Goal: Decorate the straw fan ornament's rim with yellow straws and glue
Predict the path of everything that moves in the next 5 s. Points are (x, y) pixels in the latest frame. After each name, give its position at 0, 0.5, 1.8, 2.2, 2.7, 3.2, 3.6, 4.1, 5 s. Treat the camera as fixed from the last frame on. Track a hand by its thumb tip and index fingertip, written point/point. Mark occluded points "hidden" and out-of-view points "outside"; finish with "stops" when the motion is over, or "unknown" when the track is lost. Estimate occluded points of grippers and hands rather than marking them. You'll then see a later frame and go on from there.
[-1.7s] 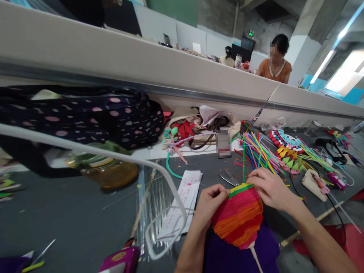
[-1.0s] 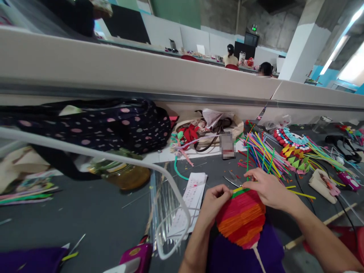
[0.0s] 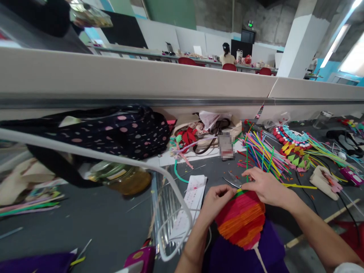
left hand: (236, 190)/(234, 200) (240, 198)/(235, 201) (237, 190)/(234, 199) (231, 193)/(233, 199) stops
right hand: (254, 189)/(242, 190) (255, 189)/(243, 190) (255, 190)/(244, 190) (255, 189)/(244, 191) (256, 189)/(245, 190) (257, 189)/(249, 190) (256, 187)/(250, 189) (257, 185)/(254, 189) (256, 186)/(255, 191)

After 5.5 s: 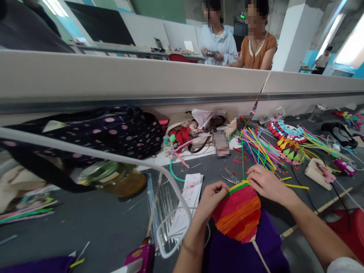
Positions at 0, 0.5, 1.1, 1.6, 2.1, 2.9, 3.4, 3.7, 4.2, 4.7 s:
long yellow straw: (270, 183) (261, 183) (261, 185) (255, 193) stops
right hand: (251, 180)/(248, 184) (249, 182)/(246, 186) (249, 182)/(245, 185) (250, 182)/(247, 185) (251, 183)/(245, 185) (252, 183)/(245, 183) (253, 183)/(247, 182) (254, 184)/(247, 183) (256, 186)/(250, 184) (258, 185)/(247, 184)

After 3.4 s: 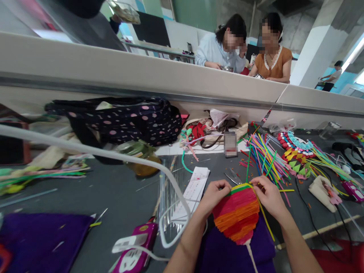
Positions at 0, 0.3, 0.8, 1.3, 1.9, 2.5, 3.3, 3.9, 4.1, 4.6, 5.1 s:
right hand: (256, 187)/(250, 184) (257, 188)/(251, 186) (259, 190)/(253, 188) (261, 190)/(250, 187) (261, 188)/(253, 188) (264, 196)/(260, 194) (263, 206)/(258, 203) stops

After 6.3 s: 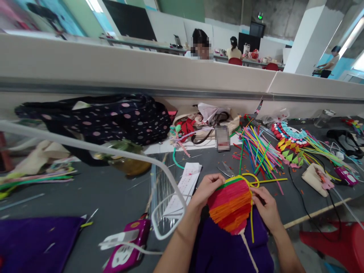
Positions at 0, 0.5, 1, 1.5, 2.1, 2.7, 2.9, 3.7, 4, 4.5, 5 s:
right hand: (255, 197)/(249, 189) (255, 197)/(249, 186) (254, 197)/(250, 183) (255, 196)/(248, 183) (254, 197)/(248, 182) (254, 198)/(247, 183) (254, 198)/(247, 182) (254, 197)/(247, 182) (254, 198)/(247, 183) (252, 198)/(248, 187) (253, 198)/(247, 188)

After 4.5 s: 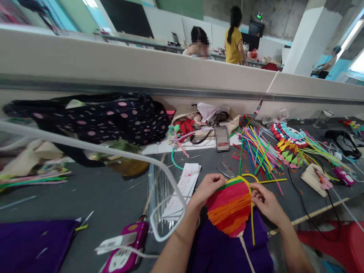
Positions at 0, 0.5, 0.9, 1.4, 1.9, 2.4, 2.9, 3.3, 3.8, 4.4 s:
left hand: (228, 180)/(223, 187) (227, 181)/(222, 188) (227, 180)/(221, 187) (227, 181)/(222, 187) (226, 181)/(222, 188) (226, 182)/(221, 188) (226, 181)/(223, 188) (226, 183)/(222, 189) (227, 182)/(222, 189) (227, 182)/(233, 176)

